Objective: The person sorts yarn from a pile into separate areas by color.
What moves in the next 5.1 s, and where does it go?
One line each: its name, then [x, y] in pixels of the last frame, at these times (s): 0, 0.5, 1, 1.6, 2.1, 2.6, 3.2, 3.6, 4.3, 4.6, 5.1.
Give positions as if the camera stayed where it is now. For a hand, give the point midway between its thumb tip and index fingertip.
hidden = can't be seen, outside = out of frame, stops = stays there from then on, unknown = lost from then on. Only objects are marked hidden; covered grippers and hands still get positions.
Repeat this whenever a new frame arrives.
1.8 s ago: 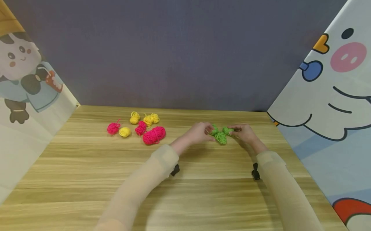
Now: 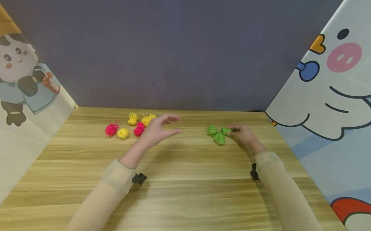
large pink yarn skein: [153, 136] [153, 136] [153, 136] [153, 136] [154, 136] [154, 136] [154, 136] [155, 137] [156, 137] [158, 137] [164, 137]
left hand: [181, 125] [168, 126] [158, 129] [152, 132] [152, 135] [153, 136] [153, 136] [153, 136] [155, 135] [158, 134] [164, 136]

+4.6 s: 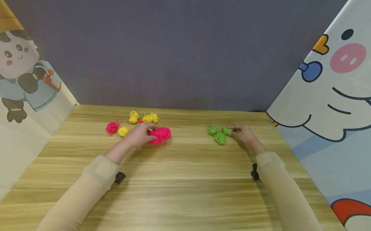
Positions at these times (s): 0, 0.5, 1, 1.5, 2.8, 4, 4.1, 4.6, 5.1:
large pink yarn skein: [159, 136] [165, 137] [176, 138] [188, 142] [212, 155] [216, 158] stops
left hand: [159, 133] [164, 135] [175, 137] [187, 140] [214, 153] [218, 157] [218, 157] [216, 155] [209, 148]

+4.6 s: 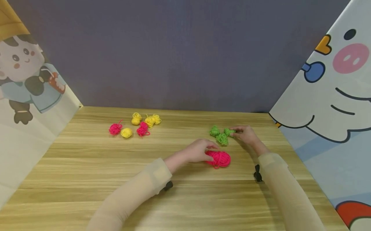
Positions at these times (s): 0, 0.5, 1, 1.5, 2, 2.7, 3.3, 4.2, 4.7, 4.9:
left hand: [218, 155] [211, 149] [199, 141] [186, 138] [171, 133] [153, 129] [147, 128] stops

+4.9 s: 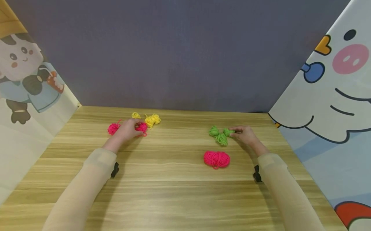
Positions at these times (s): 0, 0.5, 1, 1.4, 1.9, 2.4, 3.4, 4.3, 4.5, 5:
loose pink yarn bundle: [141, 128] [142, 127] [142, 126] [143, 125] [145, 126] [152, 128] [176, 140] [197, 155] [200, 158] [205, 161]
left hand: [144, 128] [143, 127] [144, 126] [145, 125] [146, 126] [153, 129] [177, 141] [199, 158] [202, 161] [207, 164]

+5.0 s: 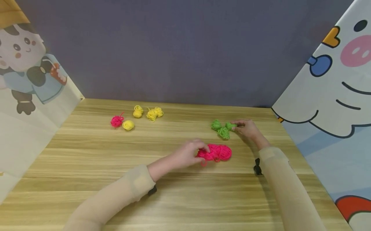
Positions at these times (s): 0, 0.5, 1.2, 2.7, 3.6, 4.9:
loose pink yarn bundle: [206, 155] [211, 158] [212, 161] stops
left hand: [209, 158] [214, 162] [212, 165] [204, 154] [182, 142] [140, 116]

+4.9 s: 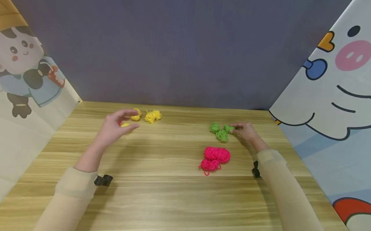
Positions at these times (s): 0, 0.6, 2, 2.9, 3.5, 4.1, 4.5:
small round pink yarn ball: [119, 124] [119, 124] [115, 124] [115, 123] [113, 122] [119, 121] [127, 121]
left hand: [138, 119] [125, 116] [116, 122] [116, 124] [115, 123] [120, 120] [129, 121]

